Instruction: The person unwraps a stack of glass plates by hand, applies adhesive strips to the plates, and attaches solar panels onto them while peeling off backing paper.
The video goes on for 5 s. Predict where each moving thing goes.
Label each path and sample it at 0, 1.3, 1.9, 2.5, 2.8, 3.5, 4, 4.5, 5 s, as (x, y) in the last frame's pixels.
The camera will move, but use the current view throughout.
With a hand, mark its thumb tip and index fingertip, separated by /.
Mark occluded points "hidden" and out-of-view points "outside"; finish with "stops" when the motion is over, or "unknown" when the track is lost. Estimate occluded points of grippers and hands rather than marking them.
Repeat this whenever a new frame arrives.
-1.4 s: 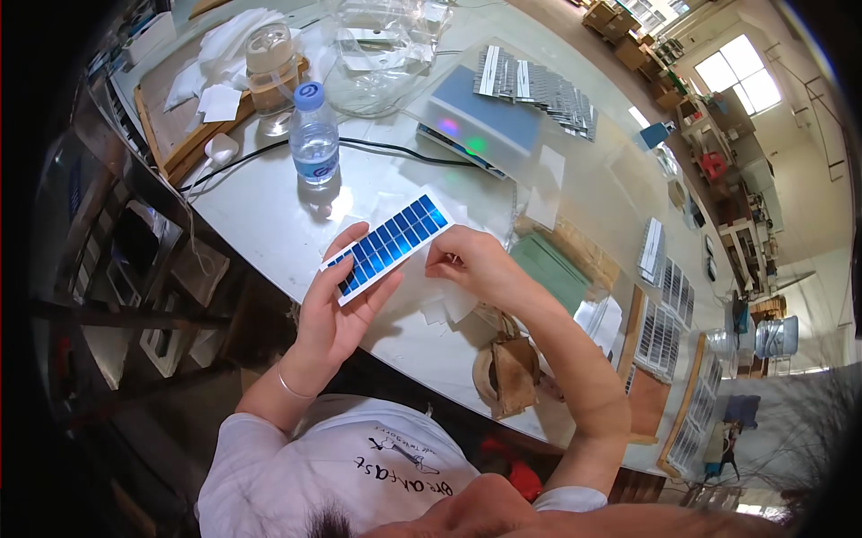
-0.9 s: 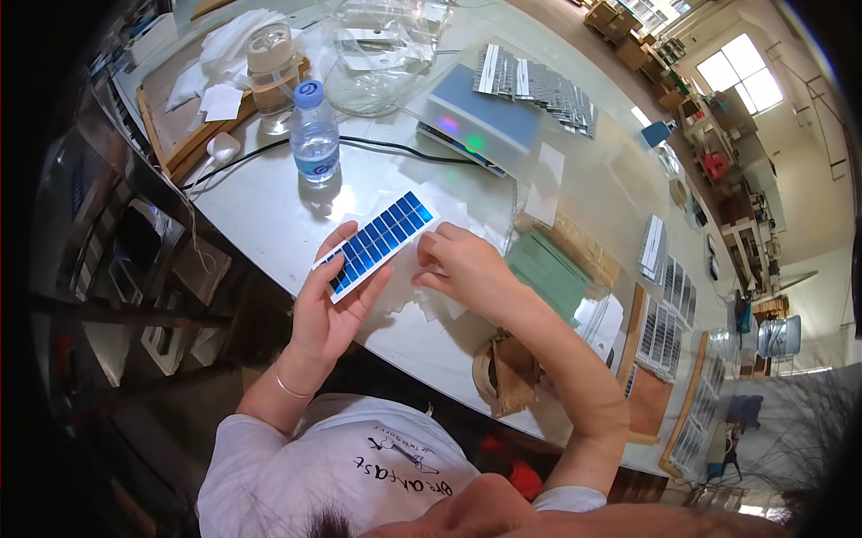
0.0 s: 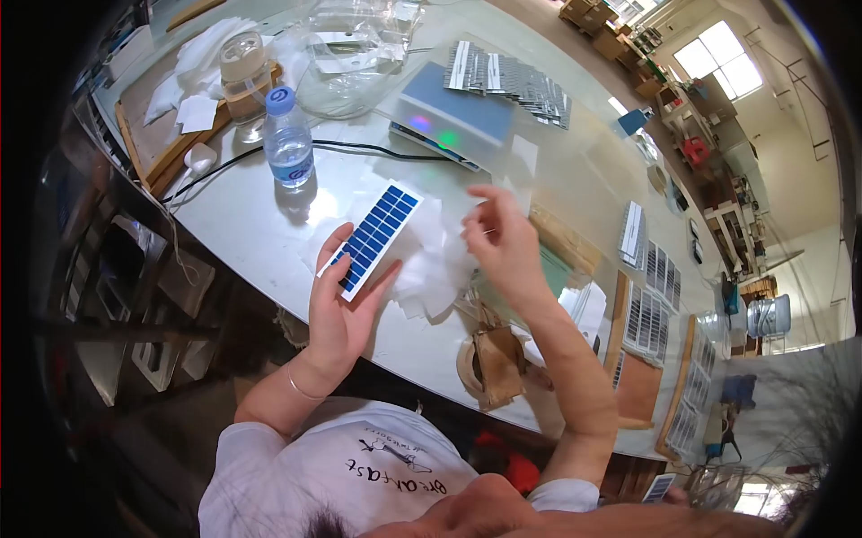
bright blue solar panel: (370, 241) (372, 220) (404, 222) (388, 231) (396, 266) (403, 283) stops
dark solar panel with white border: (659, 488) (659, 488) (659, 488) (635, 494) (631, 485) (605, 476) (555, 467) (491, 405) (509, 396)
white backing paper piece: hidden (560, 448) (561, 441) (562, 467) (550, 461) hidden hidden hidden hidden
left hand: (344, 258)/(352, 226) (373, 242)/(375, 207) (394, 253)/(392, 220) (378, 243)/(383, 217) (364, 265)/(378, 239) (455, 423)/(469, 400) (472, 414)/(481, 387) (455, 346)/(453, 309) (425, 324)/(432, 296)
right hand: (472, 226)/(473, 196) (588, 456)/(598, 453) (590, 446)/(600, 439) (612, 499)/(613, 478) (598, 480)/(609, 479) (534, 456)/(544, 440) (494, 456)/(506, 438) (553, 426)/(599, 406) (591, 401)/(611, 390)

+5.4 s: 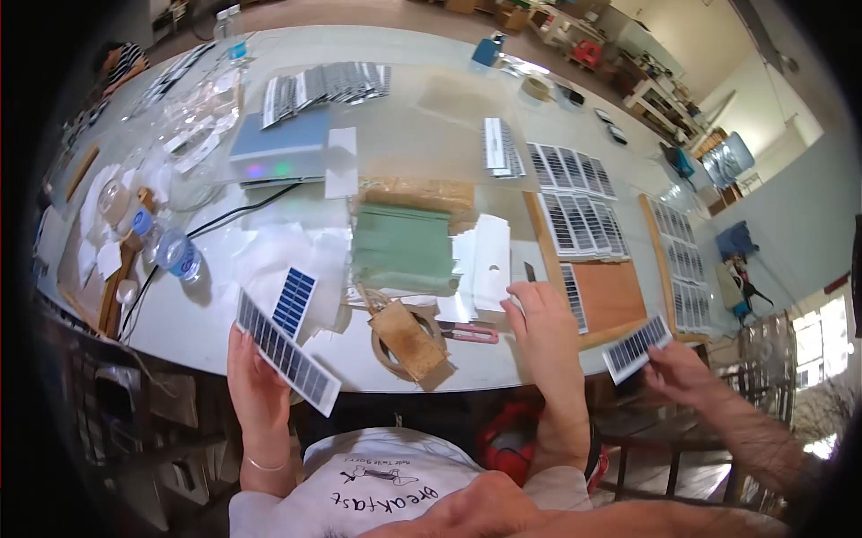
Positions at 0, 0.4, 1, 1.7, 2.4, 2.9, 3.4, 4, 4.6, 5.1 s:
dark solar panel with white border: (287, 352) (274, 344) (347, 391) (330, 437) (426, 392) (522, 450) (499, 476) (488, 460) (485, 461) (493, 461)
dark metal blade: (529, 273) (529, 273) hidden hidden hidden hidden hidden hidden (597, 391) (570, 418)
left hand: (247, 331)/(252, 304) (241, 335)/(247, 305) (333, 375)/(326, 368) (298, 403)/(308, 411) (408, 389)/(407, 359) (508, 436)/(520, 393) (495, 465)/(512, 411) (482, 438)/(500, 387) (484, 439)/(496, 381) (491, 444)/(505, 387)
right hand: (510, 306)/(515, 296) (547, 322)/(551, 315) (543, 270)/(543, 272) (540, 259)/(539, 258) (491, 406)/(484, 377) (574, 434)/(575, 416) (658, 442)/(663, 438) (639, 434)/(640, 437) (592, 402)/(597, 391) (569, 432)/(574, 413)

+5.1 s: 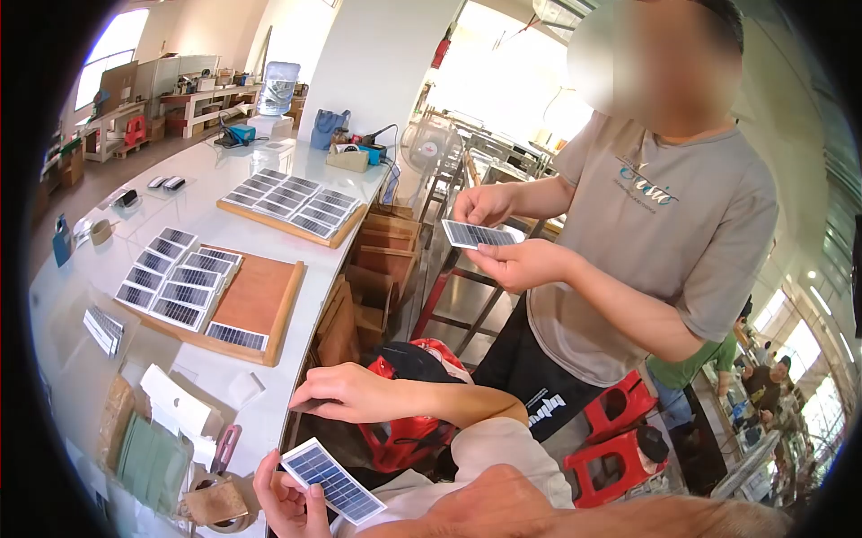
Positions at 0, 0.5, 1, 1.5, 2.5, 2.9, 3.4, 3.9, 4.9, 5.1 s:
dark solar panel with white border: (333, 482) (337, 468) (328, 443) (315, 419) (261, 397) (271, 396) stops
dark solar panel with white border: (480, 235) (480, 235) (480, 235) (480, 235) (480, 235) (480, 235) (364, 290) (326, 332) (295, 352) (279, 364)
dark metal blade: (304, 405) (330, 393) hidden hidden hidden hidden hidden hidden (380, 359) hidden
left hand: (309, 482)/(260, 450) (320, 459)/(273, 429) (315, 422)/(273, 399) (299, 409)/(296, 395) (262, 405)/(239, 384) (287, 400)/(271, 377) (333, 348)/(346, 340) (311, 381)/(324, 371) (284, 404)/(301, 393) (279, 422)/(292, 411)
right hand: (314, 412)/(294, 403) (337, 399)/(319, 392) (345, 357)/(334, 351) (352, 358)/(340, 349) (420, 317)/(450, 283) (393, 329)/(408, 298) (378, 366)/(378, 345) (368, 371)/(358, 333) (356, 372)/(351, 331) (340, 379)/(331, 340)

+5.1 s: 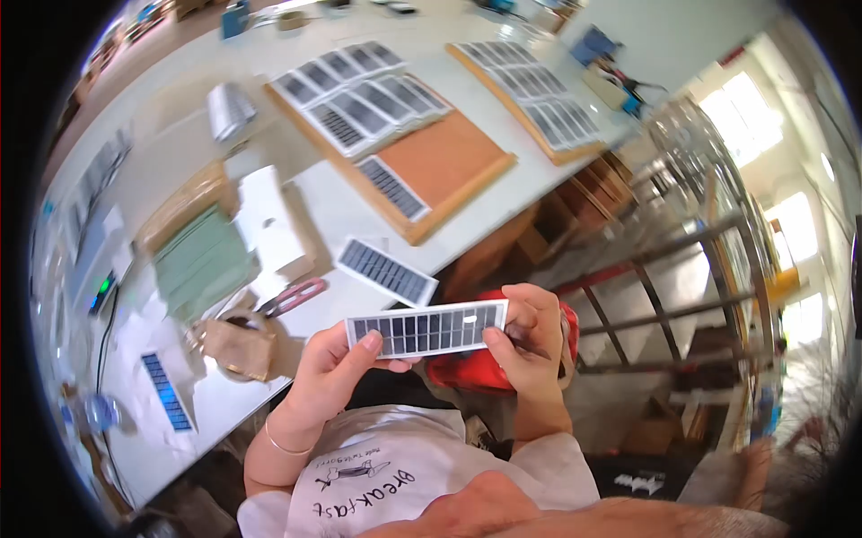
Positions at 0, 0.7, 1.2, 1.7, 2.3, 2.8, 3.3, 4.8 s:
dark solar panel with white border: (427, 330) (195, 360) (186, 359) (205, 359) (203, 362) (206, 364) (226, 366) (229, 373)
dark metal blade: hidden hidden hidden (298, 318) (294, 326) (309, 327) (323, 329) (319, 324)
left hand: (370, 336)/(396, 330) (221, 380)/(213, 381) (216, 386)/(208, 387) (228, 385)/(219, 386) (227, 393)/(218, 392) (230, 399)/(220, 398) (239, 394)/(226, 390) (234, 393)/(227, 389)
right hand: (480, 331)/(506, 285) (283, 334)/(268, 324) (266, 335)/(248, 328) (286, 335)/(270, 327) (282, 337)/(263, 330) (281, 345)/(262, 336) (311, 349)/(293, 330) (302, 338)/(291, 343)

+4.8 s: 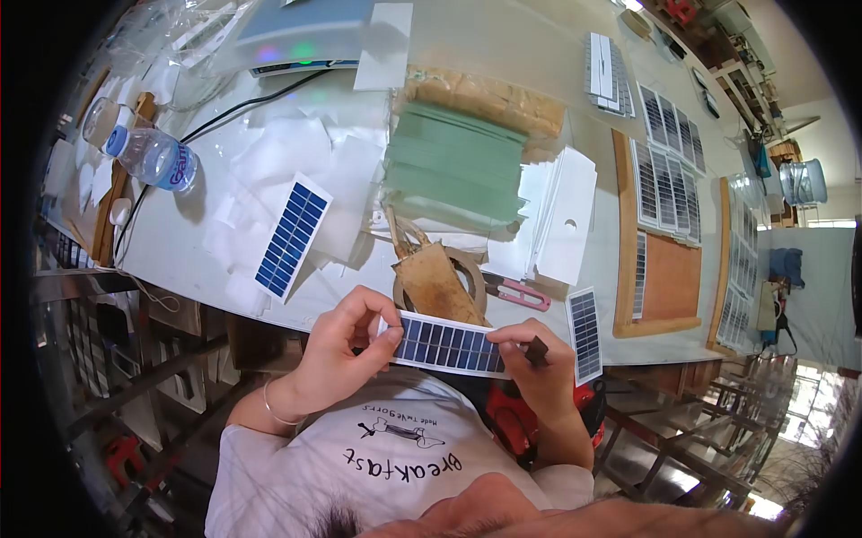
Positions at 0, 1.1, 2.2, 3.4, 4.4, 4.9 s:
dark solar panel with white border: (446, 346) (682, 247) (745, 243) (721, 221) (449, 296) (441, 298)
dark metal blade: (536, 352) (711, 286) (760, 293) (740, 251) hidden hidden
left hand: (396, 335)/(390, 323) (365, 340)/(337, 269) (318, 293)/(318, 281) (320, 300)/(317, 287) (410, 358)/(409, 297) (403, 336)/(401, 286)
right hand: (504, 343)/(493, 339) (690, 274)/(692, 268) (748, 271)/(755, 264) (723, 237)/(728, 234) (475, 325)/(478, 297) (484, 335)/(487, 310)

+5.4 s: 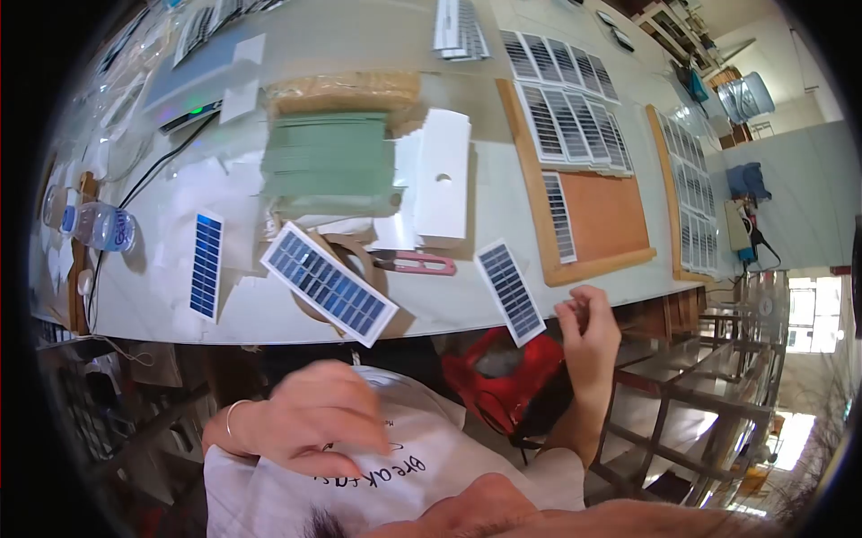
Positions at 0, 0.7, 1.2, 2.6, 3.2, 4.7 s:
dark solar panel with white border: (509, 291) (512, 321) (491, 347) (472, 405) (478, 413) (485, 392)
dark metal blade: (580, 315) (553, 372) (537, 402) hidden hidden hidden
left hand: (368, 461)/(378, 427) (491, 368)/(504, 337) (481, 368)/(482, 329) (466, 409)/(464, 397) (472, 426)/(467, 413) (468, 400)/(478, 374)
right hand: (559, 308)/(574, 295) (523, 364)/(533, 342) (500, 396)/(528, 370) (511, 408)/(520, 402) (510, 433)/(512, 428) (531, 388)/(548, 374)

